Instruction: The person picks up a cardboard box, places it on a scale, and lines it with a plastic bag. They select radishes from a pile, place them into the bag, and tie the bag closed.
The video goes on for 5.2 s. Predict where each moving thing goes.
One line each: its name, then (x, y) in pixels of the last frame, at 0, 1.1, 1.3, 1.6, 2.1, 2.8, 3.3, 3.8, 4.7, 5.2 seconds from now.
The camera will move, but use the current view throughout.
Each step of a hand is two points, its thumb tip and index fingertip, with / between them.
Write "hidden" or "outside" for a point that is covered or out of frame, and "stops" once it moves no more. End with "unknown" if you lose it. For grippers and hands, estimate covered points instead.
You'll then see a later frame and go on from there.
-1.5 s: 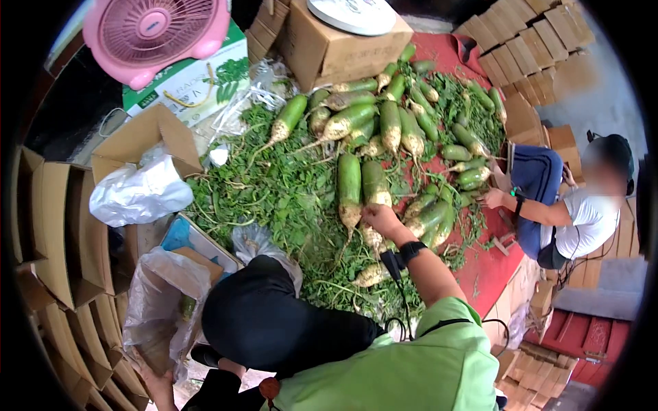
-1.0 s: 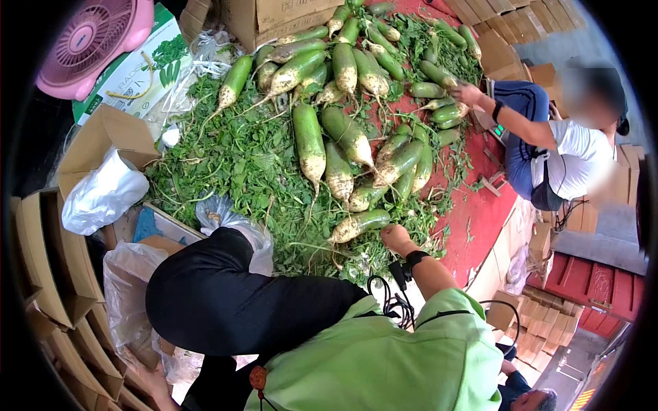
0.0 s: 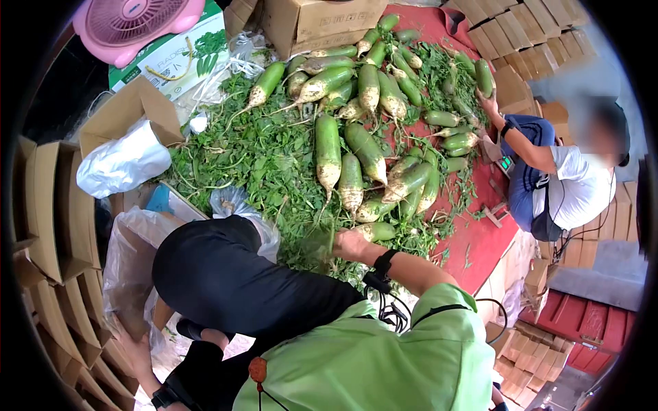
green radish with a dirty brown root end: (351, 183) (357, 177) (335, 152) (234, 102) (168, 132) (56, 184) (127, 306) (138, 299) (152, 273) (150, 270)
left hand: (141, 332)/(111, 311) (141, 332)/(112, 312) (124, 333)/(107, 317) (96, 265)/(84, 228) (113, 217)/(116, 212) (88, 269)/(74, 241) (159, 339)/(154, 320) (158, 337)/(157, 320) (159, 339)/(159, 321) (156, 337)/(150, 323)
right hand: (331, 251)/(334, 242) (376, 160)/(372, 168) (383, 118)/(376, 133) (330, 16)/(317, 38) outside/(220, 12) unknown

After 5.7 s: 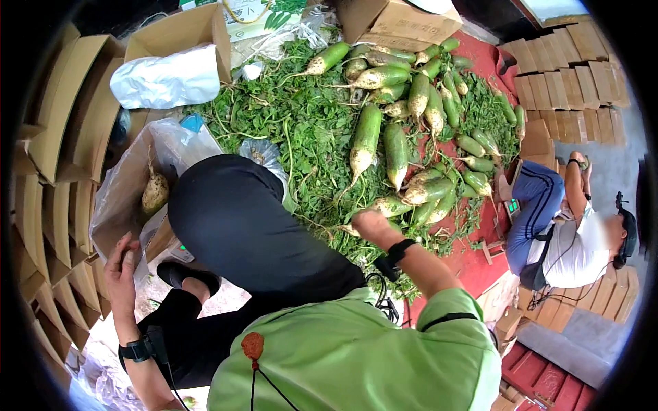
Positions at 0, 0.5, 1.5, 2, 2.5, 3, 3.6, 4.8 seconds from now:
plump green radish with a pale root end: (360, 229) (335, 235) (302, 36) (90, 99) hidden (47, 316) (125, 246) (115, 246)
left hand: (129, 251)/(128, 232) (124, 256)/(125, 241) (189, 97)/(207, 60) (166, 100)/(173, 98) (143, 145)/(151, 123) (120, 267)/(107, 251) (134, 273)/(137, 260) (121, 250)/(121, 235)
right hand: (356, 223)/(355, 221) (344, 225)/(345, 221) (440, 32)/(433, 32) outside unknown

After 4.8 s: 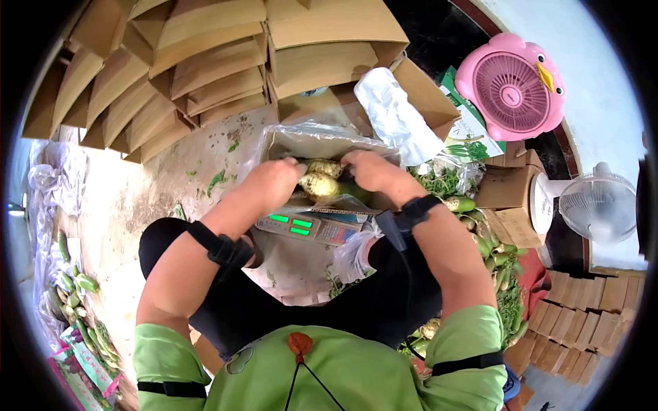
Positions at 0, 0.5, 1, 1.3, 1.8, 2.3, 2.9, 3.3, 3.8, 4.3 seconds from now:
green radish with a dirty brown root end: (325, 169) (318, 169) hidden hidden hidden hidden (436, 261) (424, 266) stops
plump green radish with a pale root end: (329, 187) (339, 192) (331, 192) (326, 189) (319, 184) (312, 180) (329, 187) (319, 182) (317, 181) (308, 180)
left hand: (285, 177)/(295, 169) (310, 182)/(304, 180) (311, 185)/(311, 181) (314, 192)/(317, 186) (300, 185)/(301, 175) (292, 176)/(291, 169) (297, 179)/(298, 172) (289, 172)/(291, 165) (292, 169)/(294, 162) (278, 167)/(287, 161)
right hand: (353, 167)/(345, 160) (347, 172)/(345, 174) (330, 162)/(329, 162) (309, 153)/(309, 154) (352, 98)/(353, 100) (539, 187)/(541, 180) (431, 275)/(430, 272) (405, 287)/(404, 287) (430, 306)/(428, 307) (463, 263)/(465, 260)

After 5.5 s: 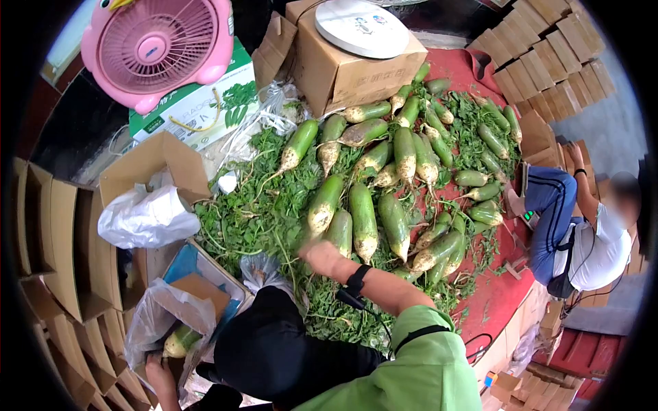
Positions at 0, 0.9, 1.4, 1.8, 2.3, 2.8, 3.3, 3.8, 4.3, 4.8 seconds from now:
plump green radish with a pale root end: (181, 340) (186, 340) (182, 348) (183, 345) (184, 338) (193, 328) stops
green radish with a pale end and long taproot: (387, 176) (387, 176) (388, 175) (384, 191) (359, 255) (367, 227) (140, 308) (141, 337) (154, 333) (167, 325)
long green and white radish: (325, 206) (315, 229) (315, 229) (315, 229) (315, 229) (315, 229) hidden hidden hidden hidden
left hand: (164, 359)/(161, 352) (172, 357)/(168, 349) (170, 358)/(168, 347) (171, 358)/(170, 347) (170, 361)/(167, 349) (168, 367)/(162, 355) (144, 393)/(119, 375) (155, 388)/(158, 384) (155, 376)/(158, 376) (150, 361)/(154, 358)
right hand: (311, 257)/(306, 254) (363, 200)/(360, 198) (374, 187)/(370, 185) (380, 220)/(378, 221) (361, 302)/(360, 300) (383, 206)/(375, 214) unknown

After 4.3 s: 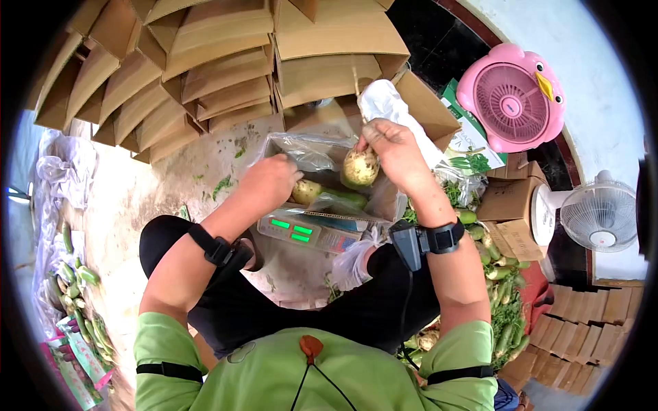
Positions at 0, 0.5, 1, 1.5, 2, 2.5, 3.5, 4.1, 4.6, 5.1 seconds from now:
plump green radish with a pale root end: (321, 194) (321, 194) (321, 194) (321, 194) (325, 196) (327, 197) (336, 197) (337, 200) (343, 172) (335, 202)
green radish with a pale end and long taproot: (360, 169) (345, 174) (334, 177) stops
translucent plastic bag: (324, 177) (319, 178) (315, 175) (322, 177) (324, 178) (325, 180) (323, 180) (320, 182) (319, 193) (328, 185)
left hand: (297, 172)/(287, 174) (307, 162)/(303, 164) (281, 156)/(277, 157) (205, 143)/(202, 129) (293, 179)/(294, 174) (292, 179)/(293, 178) (313, 188)/(305, 186) (311, 189)/(304, 189) (285, 156)/(281, 154) (285, 186)/(284, 186)
right hand: (367, 124)/(365, 142) (332, 143)/(337, 149) (343, 139)/(339, 130) (413, 160)/(413, 156) (388, 178)/(401, 172) (385, 180)/(395, 176) (386, 179)/(395, 176) (388, 182)/(393, 178) (389, 182)/(394, 178) (402, 182)/(410, 176)

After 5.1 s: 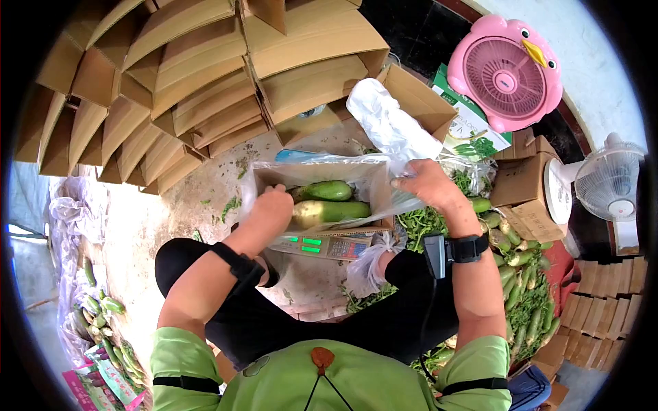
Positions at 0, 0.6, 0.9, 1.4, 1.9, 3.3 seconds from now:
plump green radish with a pale root end: (329, 213) (314, 213) (314, 213) hidden hidden hidden
translucent plastic bag: (324, 195) (317, 192) (315, 187) (309, 185) (318, 192) (320, 200)
left hand: (282, 203)/(282, 202) (244, 200)/(230, 191) (222, 167)/(240, 154) (284, 171)/(292, 152) (289, 188)/(285, 171) (300, 173)/(299, 180)
right hand: (396, 182)/(405, 174) (408, 149)/(398, 156) (390, 133)/(366, 134) (280, 150)/(291, 137) (304, 160)/(298, 153) (339, 198)/(335, 192)

